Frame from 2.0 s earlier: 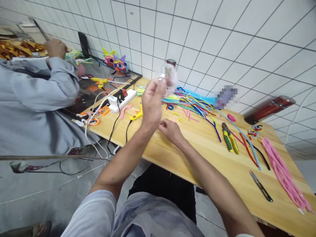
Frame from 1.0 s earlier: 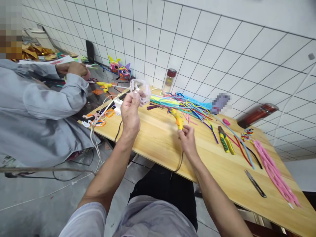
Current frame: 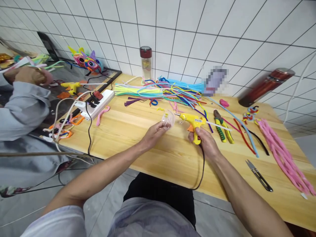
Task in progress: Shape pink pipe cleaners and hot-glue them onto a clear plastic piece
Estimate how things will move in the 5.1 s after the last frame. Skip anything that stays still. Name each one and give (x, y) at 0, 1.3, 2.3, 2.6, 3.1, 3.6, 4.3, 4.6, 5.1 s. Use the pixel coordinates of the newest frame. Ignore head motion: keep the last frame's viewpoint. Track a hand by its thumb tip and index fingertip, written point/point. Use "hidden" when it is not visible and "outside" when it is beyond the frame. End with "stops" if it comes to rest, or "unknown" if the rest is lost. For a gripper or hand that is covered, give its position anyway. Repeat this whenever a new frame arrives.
yellow hot glue gun: (195, 123) (187, 124) (188, 123) (188, 124) (186, 126) (186, 125) (188, 124) (186, 125) (186, 126)
right hand: (196, 127)/(192, 133) (192, 128)/(190, 135) (194, 127)/(194, 135) (192, 129)/(192, 137) (192, 130)/(191, 138) (192, 129)/(192, 136) (194, 128)/(192, 135) (192, 129)/(191, 136) (192, 131)/(192, 140)

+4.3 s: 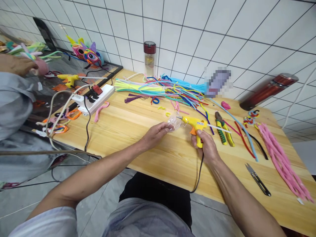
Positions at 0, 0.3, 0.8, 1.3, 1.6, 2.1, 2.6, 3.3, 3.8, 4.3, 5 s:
clear plastic piece: (174, 122) (174, 123) (174, 122) (174, 122) (174, 122) (174, 121) (174, 121) (173, 119) (175, 122) (178, 127) (178, 126)
yellow hot glue gun: (197, 125) (194, 126) (193, 127) (194, 126) (193, 127) (195, 126) (199, 125) (194, 128) (200, 124) (205, 121) (206, 125)
left hand: (169, 129)/(173, 129) (169, 130)/(173, 129) (169, 129)/(173, 127) (169, 129)/(174, 127) (170, 129)/(174, 126) (170, 129)/(174, 127) (169, 129)/(173, 127) (168, 128)/(171, 128) (170, 130)/(171, 132) (173, 136)/(173, 139) (171, 135)/(172, 134)
right hand: (197, 129)/(194, 135) (194, 130)/(192, 137) (194, 132)/(194, 141) (193, 131)/(193, 141) (193, 133)/(194, 143) (195, 131)/(195, 140) (199, 129)/(198, 138) (195, 132)/(195, 141) (201, 127)/(199, 135) (192, 128)/(192, 125) (205, 128)/(202, 136)

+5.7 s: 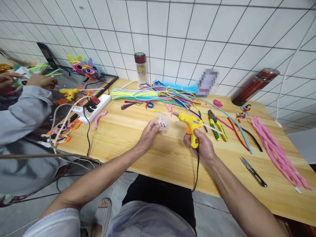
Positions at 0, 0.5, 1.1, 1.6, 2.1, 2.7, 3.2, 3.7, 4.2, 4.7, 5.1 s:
clear plastic piece: (163, 123) (179, 131) (182, 132) (166, 125) stops
yellow hot glue gun: (193, 124) (193, 125) (193, 126) (192, 125) (187, 126) (185, 128) (187, 125) (184, 128) stops
left hand: (161, 124)/(161, 126) (178, 121)/(178, 126) (185, 128)/(182, 128) (167, 135)/(163, 135) (164, 135)/(168, 135) (164, 134)/(167, 135) stops
right hand: (194, 128)/(189, 138) (195, 129)/(189, 141) (196, 130)/(190, 140) (191, 127)/(188, 134) (187, 129)/(184, 136) (185, 131)/(184, 140) (187, 130)/(186, 136) (183, 132)/(185, 140) stops

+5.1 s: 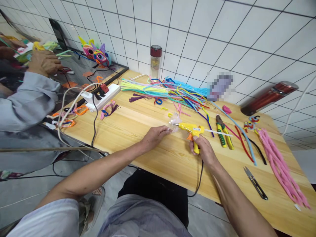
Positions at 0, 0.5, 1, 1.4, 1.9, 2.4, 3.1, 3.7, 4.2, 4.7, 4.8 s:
yellow hot glue gun: (193, 130) (194, 130) (190, 131) (200, 127) (194, 130) (197, 127) (199, 127) (196, 129) (194, 128) (197, 127) (197, 126)
right hand: (193, 136)/(193, 144) (193, 134)/(193, 142) (190, 137)/(191, 146) (200, 129)/(198, 135) (194, 131)/(191, 137) (197, 130)/(194, 136) (199, 129)/(196, 134) (196, 132)/(193, 137) (193, 130)/(190, 135) (196, 131)/(194, 138) (196, 130)/(193, 135)

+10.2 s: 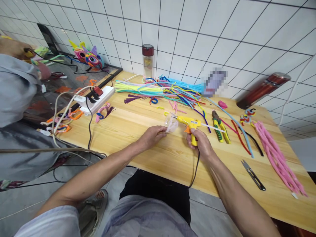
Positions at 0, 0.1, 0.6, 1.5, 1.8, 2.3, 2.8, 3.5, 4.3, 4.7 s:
clear plastic piece: (171, 124) (172, 124) (173, 123) (173, 124) (172, 123) (173, 124) (185, 132) stops
yellow hot glue gun: (191, 124) (191, 124) (193, 123) (191, 125) (189, 126) (193, 125) (211, 119) (218, 118) (266, 119) (266, 118)
left hand: (166, 134)/(167, 135) (166, 133)/(168, 135) (167, 132)/(170, 133) (166, 132)/(170, 133) (166, 131)/(169, 133) (166, 132)/(170, 134) (170, 115)/(171, 117) (169, 107)/(170, 109) (213, 103)/(213, 105) (216, 107)/(216, 108)
right hand: (189, 128)/(188, 135) (190, 128)/(189, 136) (192, 127)/(191, 134) (191, 129)/(189, 136) (189, 133)/(190, 141) (192, 130)/(192, 137) (200, 125)/(203, 128) (206, 123)/(208, 126) (252, 118)/(248, 125) (253, 117)/(248, 124)

